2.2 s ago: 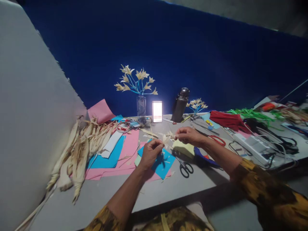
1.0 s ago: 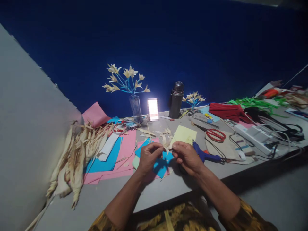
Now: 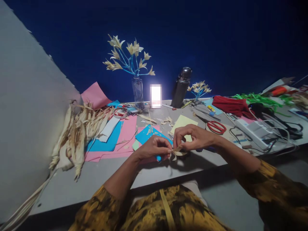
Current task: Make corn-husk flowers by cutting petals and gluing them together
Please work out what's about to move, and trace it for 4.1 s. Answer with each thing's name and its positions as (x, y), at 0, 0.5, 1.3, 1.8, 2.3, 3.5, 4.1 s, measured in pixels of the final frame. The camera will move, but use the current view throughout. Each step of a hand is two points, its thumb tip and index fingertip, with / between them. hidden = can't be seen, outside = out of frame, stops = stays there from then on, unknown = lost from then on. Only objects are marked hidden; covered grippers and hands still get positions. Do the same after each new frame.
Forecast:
small corn-husk flower: (177, 153) (174, 144) (169, 142) (176, 139) (189, 140) (192, 145) (192, 144)
blue hot glue gun: (209, 142) (209, 142) (201, 143) (209, 140) (232, 138) (218, 143) (218, 143)
left hand: (173, 152)/(171, 153) (170, 147)/(168, 147) (168, 144)/(166, 144) (175, 142)/(171, 143) (188, 141)/(186, 142) (192, 146)/(188, 147) (193, 145)/(187, 146)
right hand: (180, 147)/(179, 151) (179, 137)/(176, 138) (211, 152)/(203, 142) (210, 146)/(205, 141) (221, 145)/(215, 140) (212, 150)/(216, 151) (213, 149)/(217, 151)

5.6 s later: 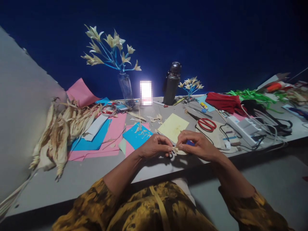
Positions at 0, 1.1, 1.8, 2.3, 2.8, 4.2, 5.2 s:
small corn-husk flower: (177, 151) (172, 138) (171, 144) (172, 142) (172, 141) (166, 133) (164, 135)
left hand: (173, 150)/(172, 150) (169, 143)/(167, 142) (170, 144)/(169, 144) (171, 143)/(169, 137) (172, 141)/(169, 139) (165, 134)/(162, 133) (165, 137)/(162, 134)
right hand: (178, 147)/(178, 150) (167, 145)/(168, 136) (172, 144)/(173, 138) (172, 141)/(174, 138) (173, 141)/(175, 137) (165, 135)/(167, 140) (168, 136)/(168, 141)

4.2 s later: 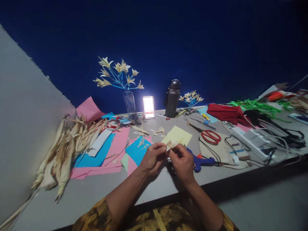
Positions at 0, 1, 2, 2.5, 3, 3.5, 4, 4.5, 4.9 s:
small corn-husk flower: (169, 148) (167, 149) (171, 150) (170, 149) (168, 149) (164, 145) (158, 141) stops
left hand: (168, 149)/(165, 148) (168, 152)/(165, 149) (169, 151)/(165, 150) (167, 150)/(164, 148) (168, 151)/(165, 150) (164, 148)/(159, 147) (161, 146)/(158, 140) (158, 144)/(153, 147) (160, 147)/(158, 144)
right hand: (168, 149)/(170, 155) (171, 151)/(171, 157) (173, 147)/(174, 151) (172, 146)/(174, 152) (172, 149)/(174, 155) (168, 143)/(170, 150) (165, 145)/(164, 149) stops

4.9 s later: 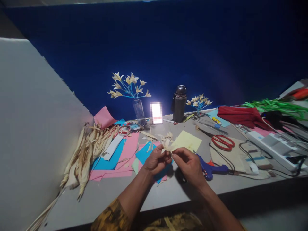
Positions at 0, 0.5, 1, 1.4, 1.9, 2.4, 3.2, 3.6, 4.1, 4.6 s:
small corn-husk flower: (167, 147) (172, 149) (174, 147) (180, 144) (170, 145) (168, 145) (162, 140) (165, 142) (177, 155) (178, 157)
left hand: (168, 153)/(166, 149) (169, 154)/(170, 150) (166, 148)/(165, 148) (164, 144)/(164, 148) (171, 149)/(169, 147) (167, 147)/(166, 148) (163, 142)/(161, 144) (168, 146)/(163, 149) (175, 157)/(174, 157) (176, 160)/(175, 157)
right hand: (173, 156)/(173, 157) (174, 153)/(175, 159) (178, 148)/(181, 154) (181, 146)/(184, 151) (172, 146)/(172, 151) (169, 152)/(169, 152) (174, 176)/(172, 180) (177, 172)/(178, 180) (179, 151)/(180, 156) (181, 149)/(182, 155)

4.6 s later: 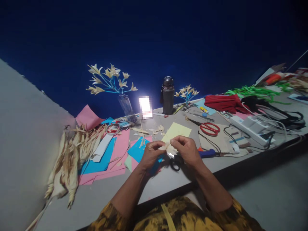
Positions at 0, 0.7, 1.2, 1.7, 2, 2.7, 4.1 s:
small corn-husk flower: (169, 148) (167, 146) (167, 145) (166, 144) stops
left hand: (167, 151)/(166, 149) (166, 147)/(164, 146) (166, 148)/(165, 149) (165, 147)/(164, 145) (166, 146)/(163, 145) (165, 146)/(163, 146) (164, 145)/(163, 145)
right hand: (171, 141)/(172, 146) (171, 142)/(172, 149) (170, 142)/(174, 149) (170, 141)/(171, 147) (169, 145)/(170, 148) (169, 147)/(172, 151) (170, 141)/(169, 144)

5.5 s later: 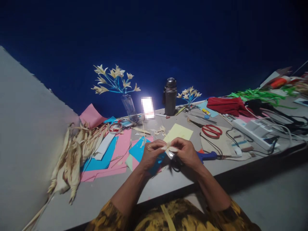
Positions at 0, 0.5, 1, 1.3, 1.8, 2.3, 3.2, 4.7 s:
small corn-husk flower: (169, 148) (169, 147) (166, 143) (157, 139) (156, 135) (156, 137) (150, 134) (146, 132)
left hand: (168, 149)/(167, 150) (169, 148)/(167, 149) (166, 145)/(164, 146) (161, 142)/(157, 145) (159, 139)/(158, 142) (158, 139)/(157, 141) (153, 135)/(152, 140) (146, 133)/(148, 138)
right hand: (169, 149)/(171, 149) (168, 150)/(170, 150) (167, 150)/(168, 151) (169, 160)/(170, 162) (171, 169)/(171, 174) (174, 169)/(173, 174) (172, 168)/(173, 174) (151, 112)/(155, 114)

